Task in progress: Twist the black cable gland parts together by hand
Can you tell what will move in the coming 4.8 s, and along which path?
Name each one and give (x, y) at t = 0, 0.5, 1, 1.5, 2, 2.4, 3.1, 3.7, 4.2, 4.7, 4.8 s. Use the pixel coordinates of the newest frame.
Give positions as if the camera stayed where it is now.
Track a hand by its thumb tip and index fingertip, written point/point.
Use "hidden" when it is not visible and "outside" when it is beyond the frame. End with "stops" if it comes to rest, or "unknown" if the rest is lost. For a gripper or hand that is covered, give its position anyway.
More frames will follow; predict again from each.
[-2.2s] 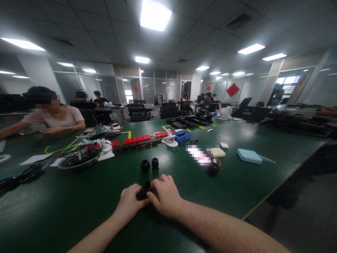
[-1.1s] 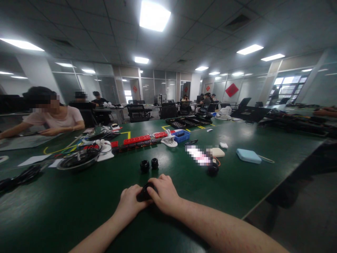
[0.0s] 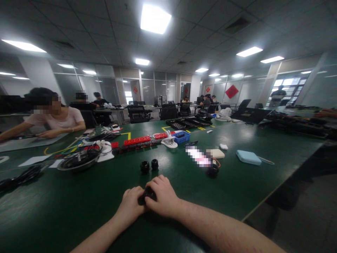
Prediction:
black cable gland: (147, 195) (147, 195) (146, 197) (143, 205) (143, 199) (144, 192) (146, 193) (145, 194) (146, 193) stops
right hand: (147, 199)/(147, 189) (144, 201)/(144, 190) (142, 203)/(142, 190) (137, 220)/(141, 203) (139, 221)/(143, 208) (148, 197)/(152, 195) (184, 152)/(191, 151) (148, 186)/(154, 187) (150, 184)/(154, 190) (145, 190)/(153, 187) (144, 192)/(153, 187)

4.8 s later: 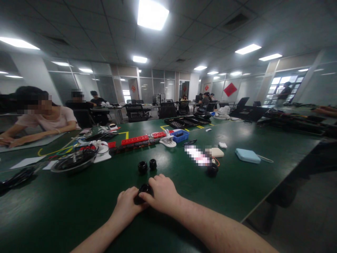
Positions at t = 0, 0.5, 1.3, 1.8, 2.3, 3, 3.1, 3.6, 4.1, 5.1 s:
left hand: (148, 201)/(143, 201) (147, 201)/(142, 201) (144, 201)/(143, 198) (140, 198)/(142, 199) (139, 196)/(141, 199) (142, 198)/(141, 200) (143, 198)/(141, 199) (145, 199)/(141, 200) (146, 201)/(141, 201) (147, 202)/(144, 199)
right hand: (141, 194)/(151, 189) (143, 191)/(149, 189) (135, 197)/(142, 195) (131, 210)/(138, 204) (133, 214)/(140, 207) (141, 200)/(147, 201) (142, 198)/(147, 199) (145, 191)/(149, 190) (143, 191)/(145, 184) (140, 199)/(145, 191)

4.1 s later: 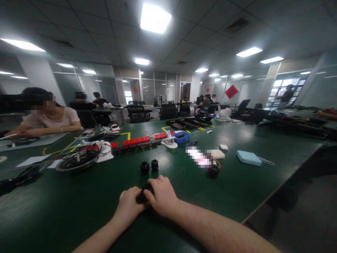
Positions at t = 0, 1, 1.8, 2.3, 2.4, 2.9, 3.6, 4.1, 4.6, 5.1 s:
black cable gland: (145, 193) (146, 194) (148, 194) (146, 194) (145, 194) (146, 194) (141, 206) (141, 196) (143, 192) (144, 192)
left hand: (148, 200)/(143, 201) (149, 202)/(147, 198) (151, 201)/(146, 199) (152, 203)/(145, 200) (152, 203)/(145, 200) (150, 203)/(146, 199) (146, 199)/(146, 196) (141, 199)/(142, 198) (140, 199)/(142, 198) (147, 199)/(143, 199)
right hand: (146, 190)/(148, 184) (143, 198)/(148, 190) (145, 194)/(147, 188) (145, 195)/(145, 187) (145, 195)/(145, 187) (142, 193)/(144, 187) (132, 219)/(140, 206) (136, 215)/(144, 205) (142, 204)/(148, 201) (145, 193)/(150, 185)

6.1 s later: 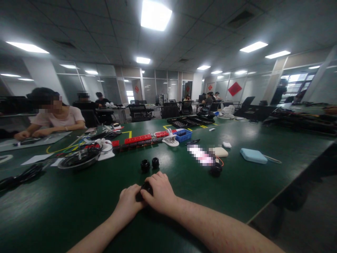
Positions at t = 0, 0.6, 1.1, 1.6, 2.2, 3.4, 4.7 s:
black cable gland: (145, 190) (143, 193) (141, 198) (141, 201) (140, 197) (144, 189) (145, 192)
right hand: (143, 191)/(145, 185) (137, 196)/(142, 192) (133, 205)/(140, 193) (133, 211)/(138, 197) (136, 212)/(142, 205) (145, 191)/(147, 182) (141, 193)/(145, 186)

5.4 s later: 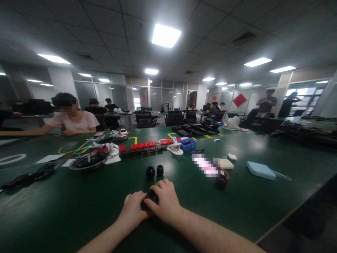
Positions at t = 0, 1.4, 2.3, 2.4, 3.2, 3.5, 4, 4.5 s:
left hand: (152, 208)/(150, 204) (147, 205)/(148, 201) (146, 205)/(147, 204) (148, 206)/(146, 205) (150, 205)/(148, 205) stops
right hand: (147, 200)/(151, 193) (137, 216)/(146, 200) (137, 234)/(151, 214) (140, 231)/(151, 212) (148, 201)/(155, 193) stops

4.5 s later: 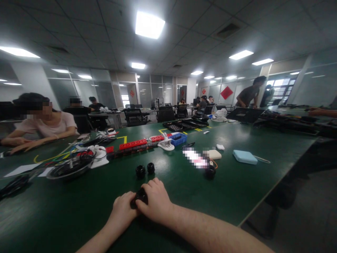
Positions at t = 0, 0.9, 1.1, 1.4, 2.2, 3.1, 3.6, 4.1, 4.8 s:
black cable gland: (140, 197) (139, 199) (138, 201) (136, 205) (136, 205) (137, 198) (137, 198) (138, 198) (140, 200)
right hand: (138, 201)/(142, 192) (130, 204)/(137, 196) (128, 209)/(136, 200) (126, 216)/(135, 204) (129, 223)/(136, 216) (139, 206)/(144, 207) (140, 201)/(146, 202) (140, 197)/(143, 191) (136, 199)/(139, 193)

